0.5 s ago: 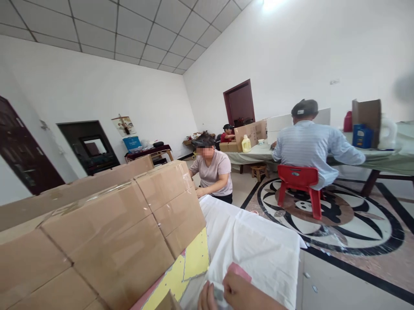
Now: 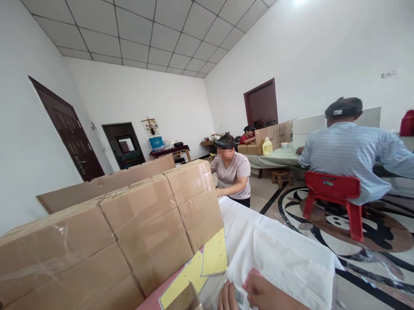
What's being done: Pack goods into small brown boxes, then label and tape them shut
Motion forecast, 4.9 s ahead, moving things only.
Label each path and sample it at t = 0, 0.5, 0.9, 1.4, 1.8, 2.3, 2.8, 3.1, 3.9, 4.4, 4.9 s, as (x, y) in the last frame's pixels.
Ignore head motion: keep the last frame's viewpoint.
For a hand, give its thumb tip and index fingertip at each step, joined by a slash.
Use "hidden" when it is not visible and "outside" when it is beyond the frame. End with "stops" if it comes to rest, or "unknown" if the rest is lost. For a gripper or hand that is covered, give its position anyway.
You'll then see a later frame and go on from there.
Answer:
right hand: (252, 302)/(254, 297) (255, 303)/(256, 301) (250, 297)/(257, 308) (245, 298)/(255, 309) (245, 299)/outside (248, 301)/outside (249, 301)/outside (249, 301)/outside (250, 298)/outside (246, 298)/outside (245, 298)/(252, 309)

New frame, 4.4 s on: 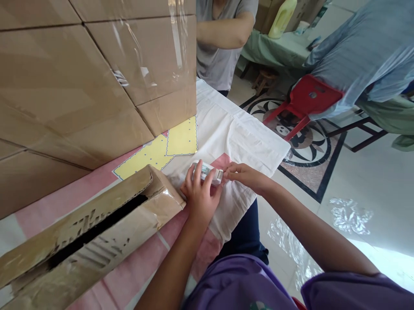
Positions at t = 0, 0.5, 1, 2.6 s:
left hand: (219, 182)/(215, 171) (220, 182)/(201, 162) (219, 182)/(200, 163) (214, 182)/(219, 178)

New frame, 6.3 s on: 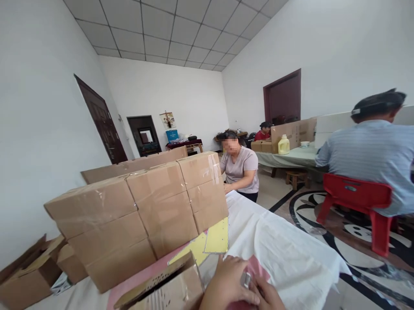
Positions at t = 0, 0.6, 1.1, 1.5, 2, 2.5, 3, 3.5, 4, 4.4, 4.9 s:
small brown box with printed flaps: (165, 288) (165, 288) (165, 288) (165, 288) (165, 288) (165, 288) (165, 288) (167, 303) (167, 299) stops
piece of clear tape: hidden hidden hidden hidden (252, 284) outside outside (166, 288) (173, 281) stops
left hand: (263, 306)/(253, 273) (251, 307)/(253, 280) (241, 307)/(245, 259) (247, 305)/(234, 263) (245, 301)/(236, 268) outside outside (163, 287)/(161, 298) (170, 283)/(168, 291) (171, 286)/(170, 292) (171, 279)/(170, 288)
right hand: (248, 284)/(247, 295) (248, 281)/(255, 296) (251, 281)/(258, 297) (252, 287)/(257, 298) (253, 284)/(258, 301) outside outside/(205, 295) (186, 284)/(177, 272) (184, 295)/(177, 278) (185, 290)/(178, 285) (185, 291)/(179, 282)

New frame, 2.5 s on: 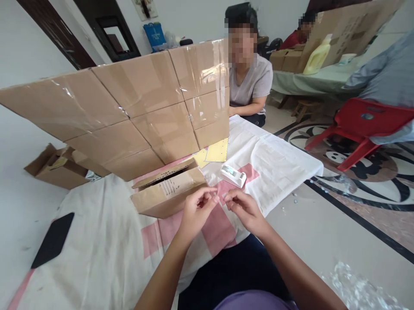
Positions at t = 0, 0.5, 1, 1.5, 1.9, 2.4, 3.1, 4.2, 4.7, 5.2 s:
small brown box with printed flaps: (169, 189) (169, 189) (178, 183) (177, 182) (178, 183) (180, 182) (183, 185) (246, 123) (242, 122) (242, 122)
piece of clear tape: (219, 197) (197, 200) (175, 175) (181, 172) (182, 171) (183, 172) (184, 172) hidden hidden hidden
left hand: (218, 196)/(217, 191) (190, 199)/(192, 203) (172, 174)/(172, 180) (179, 173)/(177, 178) (179, 175)/(179, 178) (179, 171)/(179, 176) (179, 172)/(173, 176) unknown
right hand: (229, 201)/(225, 203) (218, 195)/(209, 179) (192, 174)/(183, 167) (191, 180)/(184, 171) (191, 177)/(185, 175) (192, 178)/(186, 173) (192, 181)/(188, 173) (245, 138)/(260, 124) (242, 145)/(241, 144) (196, 155)/(206, 157)

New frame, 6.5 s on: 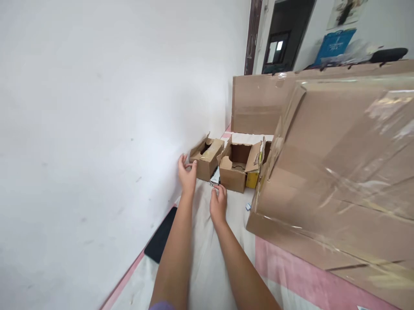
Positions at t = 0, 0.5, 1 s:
left hand: (194, 162)/(183, 155) (198, 153)/(194, 155) (198, 156)/(198, 159)

